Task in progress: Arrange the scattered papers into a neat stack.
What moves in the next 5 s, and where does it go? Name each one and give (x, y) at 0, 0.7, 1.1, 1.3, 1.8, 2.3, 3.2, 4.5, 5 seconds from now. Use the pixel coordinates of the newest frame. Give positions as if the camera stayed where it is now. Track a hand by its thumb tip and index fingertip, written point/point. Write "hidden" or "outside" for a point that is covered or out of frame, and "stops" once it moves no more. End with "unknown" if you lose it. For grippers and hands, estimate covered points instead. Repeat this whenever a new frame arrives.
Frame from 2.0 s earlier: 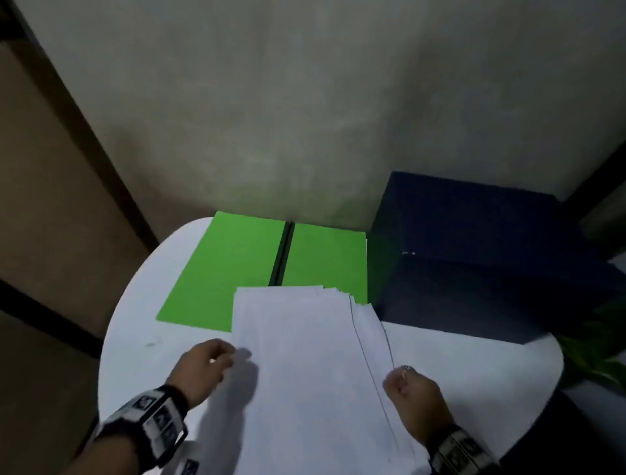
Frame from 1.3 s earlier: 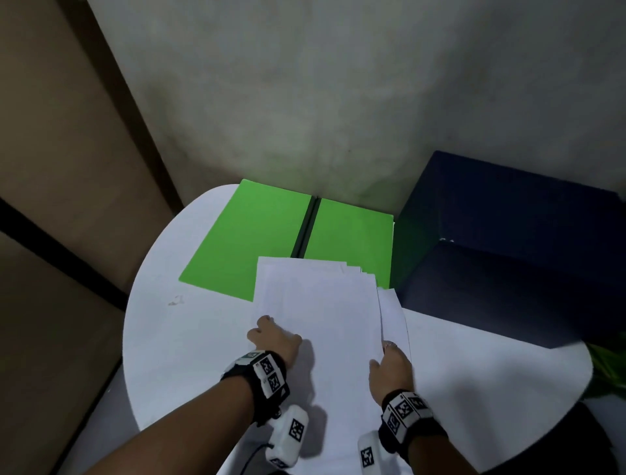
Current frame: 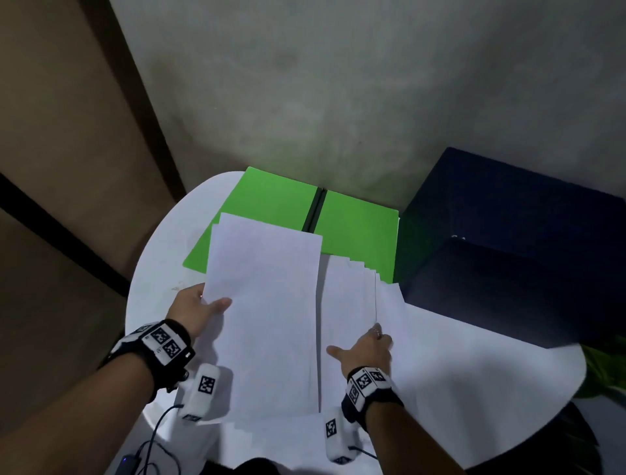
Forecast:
stack of white papers: (264, 318) (273, 338) (301, 335) (292, 333) (269, 322) (279, 336) (288, 334) (277, 334) (279, 334)
loose white paper sheets: (350, 328) (398, 240) (372, 318) (372, 318) (351, 330) (409, 239) (372, 331) (359, 333) (359, 332)
left hand: (230, 300)/(224, 296) (246, 309)/(245, 310) (254, 294)/(240, 305) (253, 314)/(238, 308) (235, 313)/(225, 301) (248, 311)/(239, 305) (249, 322)/(240, 305) (237, 326)/(229, 308) (239, 325)/(230, 308)
right hand: (329, 347)/(380, 326) (439, 259)/(453, 242) (354, 330)/(360, 314) (353, 332)/(365, 314) (361, 341)/(378, 331) (455, 256)/(468, 251) (346, 343)/(373, 334) (354, 348)/(384, 336) (358, 346)/(379, 334)

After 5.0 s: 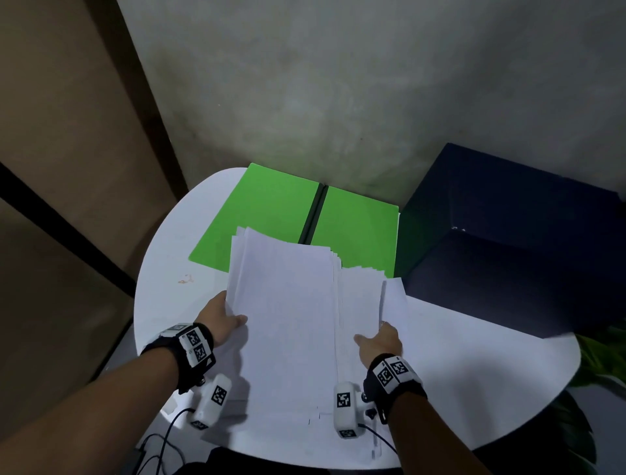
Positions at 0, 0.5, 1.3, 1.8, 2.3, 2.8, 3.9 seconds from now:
stack of white papers: (285, 325) (292, 327) (300, 288) (316, 246) (322, 265) (318, 262) (273, 320)
loose white paper sheets: (362, 323) (425, 227) (380, 323) hidden hidden hidden (403, 255)
left hand: (245, 316)/(236, 300) (255, 318)/(250, 297) (257, 288)/(248, 266) (265, 275)/(255, 242) (282, 276)/(277, 244) (281, 288)/(276, 268) (245, 324)/(218, 336)
right hand: (361, 336)/(381, 325) (475, 229)/(487, 216) (346, 307)/(380, 286) (356, 280)/(375, 259) (360, 275)/(376, 258) (350, 287)/(365, 276) (423, 269)/(433, 261)

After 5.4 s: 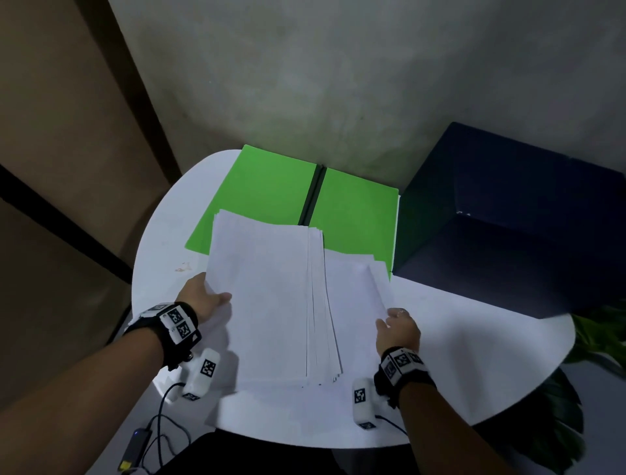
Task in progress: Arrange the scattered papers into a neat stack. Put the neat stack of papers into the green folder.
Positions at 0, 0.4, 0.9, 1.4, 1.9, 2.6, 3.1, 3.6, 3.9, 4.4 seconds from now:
stack of white papers: (269, 302) (268, 304) (267, 306) (228, 293) (267, 298) (277, 299) (274, 298) (267, 308) (306, 303) (301, 305)
loose white paper sheets: (357, 318) (360, 315) (370, 293) (318, 267) (354, 301) (351, 305) (348, 302) (401, 230) hidden hidden
left hand: (229, 293)/(217, 283) (229, 296)/(218, 287) (225, 296)/(215, 287) (221, 285)/(217, 296) (226, 305)/(207, 294) (234, 297)/(207, 287) (231, 298)/(203, 284) (238, 309)/(220, 291) (238, 308)/(239, 310) (264, 287)/(247, 277)
right hand: (378, 324)/(391, 314) (366, 319)/(394, 316) (401, 289)/(421, 280) (348, 260)/(362, 251) (353, 305)/(384, 300) (344, 318)/(369, 312) (345, 315)/(369, 312) (448, 227)/(457, 219) (364, 272)/(379, 269) (336, 314)/(352, 296)

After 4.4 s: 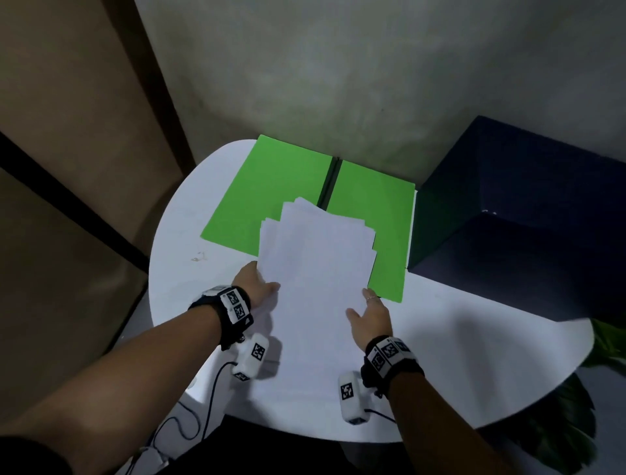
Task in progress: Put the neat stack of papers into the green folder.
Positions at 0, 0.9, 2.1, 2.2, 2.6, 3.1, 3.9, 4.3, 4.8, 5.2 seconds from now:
stack of white papers: (315, 299) (341, 246) (351, 242) (351, 240) (362, 252) (360, 247) (357, 241) (359, 244) (353, 257) (356, 263)
left hand: (279, 280)/(261, 268) (294, 236)/(289, 232) (304, 142)/(283, 139) (313, 167)/(282, 141) (331, 237)/(305, 194) (323, 156)/(296, 148) (290, 155)/(299, 154) (325, 205)/(303, 179) (319, 241)/(306, 207) (327, 238)/(306, 206)
right hand: (350, 309)/(366, 291) (384, 251)/(407, 238) (395, 239)/(427, 219) (401, 237)/(417, 224) (411, 240)/(442, 225) (440, 226)/(439, 227) (406, 238)/(471, 209) (409, 242)/(445, 217) (403, 248)/(435, 227) (406, 249)/(426, 235)

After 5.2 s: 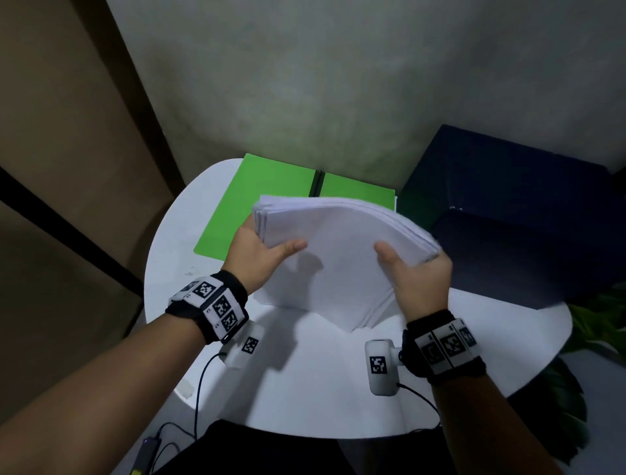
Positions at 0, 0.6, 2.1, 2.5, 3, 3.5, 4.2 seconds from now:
stack of white papers: (337, 260) (339, 250) (342, 248) (333, 238) (351, 227) (340, 275) (337, 272)
left hand: (309, 238)/(289, 212) (273, 175)/(281, 183) (310, 216)/(273, 180) (343, 197)/(329, 190) (270, 199)/(267, 188) (278, 246)/(269, 237) (288, 226)/(288, 214)
right hand: (381, 243)/(398, 230) (419, 218)/(407, 211) (381, 234)/(394, 224) (367, 210)/(382, 192) (413, 251)/(426, 245) (406, 280)/(421, 274) (408, 270)/(417, 254)

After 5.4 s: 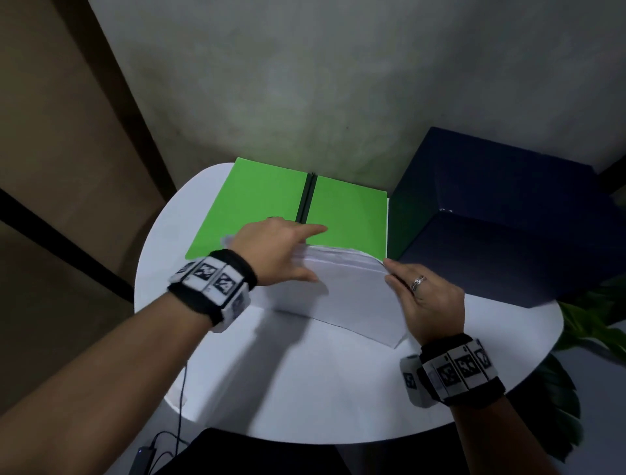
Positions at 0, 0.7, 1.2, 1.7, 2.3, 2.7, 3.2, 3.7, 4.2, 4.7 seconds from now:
stack of white papers: (328, 286) (355, 219) (349, 253) (355, 258) (350, 254) (349, 255) (349, 257) (340, 234) (345, 252) (336, 288)
left hand: (320, 277)/(325, 227) (293, 218)/(291, 205) (279, 196)/(296, 190) (311, 224)/(308, 206) (314, 229)/(290, 198) (323, 242)/(299, 202) (327, 235)/(303, 204) (327, 207)/(310, 201) (263, 246)/(254, 229) (264, 273)/(261, 261)
right hand: (389, 273)/(386, 259) (397, 249)/(406, 240) (384, 270)/(408, 247) (398, 256)/(414, 244) (400, 244)/(438, 220) (384, 260)/(406, 233) (377, 255)/(393, 243) (372, 233)/(409, 194) (401, 278)/(413, 271) (394, 301)/(407, 295)

